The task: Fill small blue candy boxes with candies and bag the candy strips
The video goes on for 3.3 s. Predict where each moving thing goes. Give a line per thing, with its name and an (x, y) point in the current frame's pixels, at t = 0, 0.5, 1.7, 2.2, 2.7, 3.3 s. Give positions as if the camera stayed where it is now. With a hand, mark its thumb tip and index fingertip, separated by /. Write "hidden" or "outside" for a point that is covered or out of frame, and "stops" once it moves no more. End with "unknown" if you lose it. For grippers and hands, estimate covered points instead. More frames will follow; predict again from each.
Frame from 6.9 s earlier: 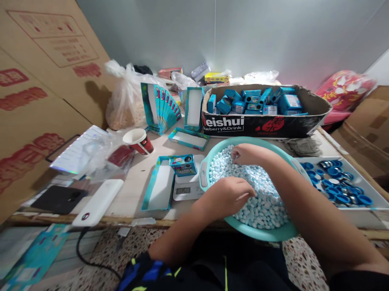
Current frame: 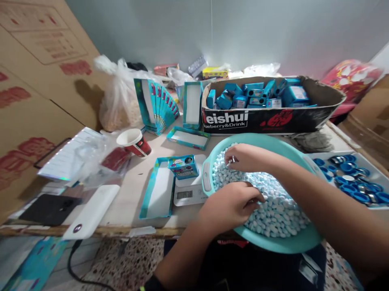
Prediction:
small blue candy box: (184, 167) (184, 167) (184, 167) (184, 167) (191, 166) (163, 153)
left hand: (259, 204)/(265, 206) (257, 201)/(259, 195) (269, 225)/(267, 210) (271, 230)/(269, 211) (217, 171)/(211, 161) (174, 153)/(168, 146)
right hand: (232, 164)/(229, 167) (229, 164)/(227, 166) (190, 159)/(186, 158) (230, 160)/(227, 158) unknown

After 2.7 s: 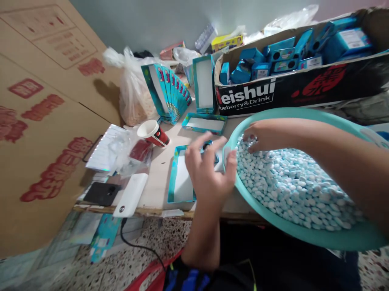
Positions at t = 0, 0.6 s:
small blue candy box: (208, 151) (179, 141)
left hand: (238, 154)/(231, 144) (189, 139)/(183, 133)

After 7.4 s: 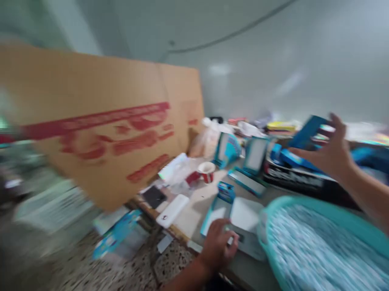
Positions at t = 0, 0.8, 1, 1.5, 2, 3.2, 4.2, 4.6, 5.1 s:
small blue candy box: (309, 133) (328, 209) (317, 203) (307, 198) (308, 200) (323, 219) stops
handful of blue and white candies: hidden hidden hidden hidden hidden (359, 209) (350, 214) (350, 215) (356, 215)
left hand: (235, 238)/(238, 238) (331, 223)/(318, 199) (320, 218)/(309, 197) (315, 207)/(307, 192) (316, 210)/(307, 190) (328, 233)/(329, 215) (332, 234)/(331, 213) (330, 232)/(332, 214) (334, 236)/(335, 216)

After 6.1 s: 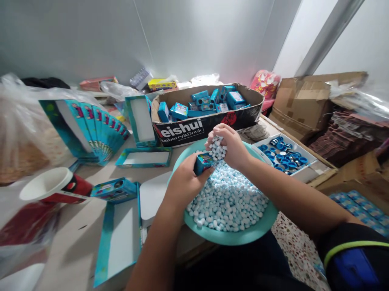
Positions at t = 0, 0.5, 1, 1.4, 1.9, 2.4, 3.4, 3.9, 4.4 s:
left hand: (214, 168)/(209, 159) (214, 169)/(210, 156) (212, 165)/(206, 152) (210, 163)/(202, 150) (210, 164)/(202, 150) (207, 161)/(198, 148) unknown
right hand: (214, 130)/(218, 135) (213, 130)/(217, 139) (212, 131)/(212, 142) (211, 133)/(204, 137) (209, 137)/(200, 138) (208, 139)/(199, 139) (199, 156)/(196, 145) (195, 153)/(194, 144) (199, 161)/(190, 132)

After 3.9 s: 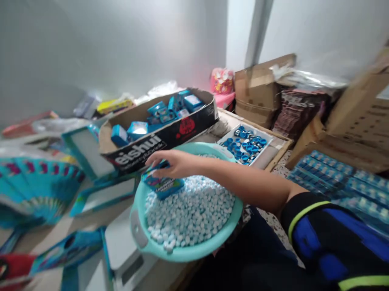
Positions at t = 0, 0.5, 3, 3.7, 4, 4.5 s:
small blue candy box: (163, 180) (162, 181) (149, 183) (160, 177) (165, 181) (158, 184)
handful of blue and white candies: hidden hidden hidden (168, 161) (170, 160) (167, 171)
right hand: (151, 179)/(148, 168) (154, 186)/(138, 158) unknown

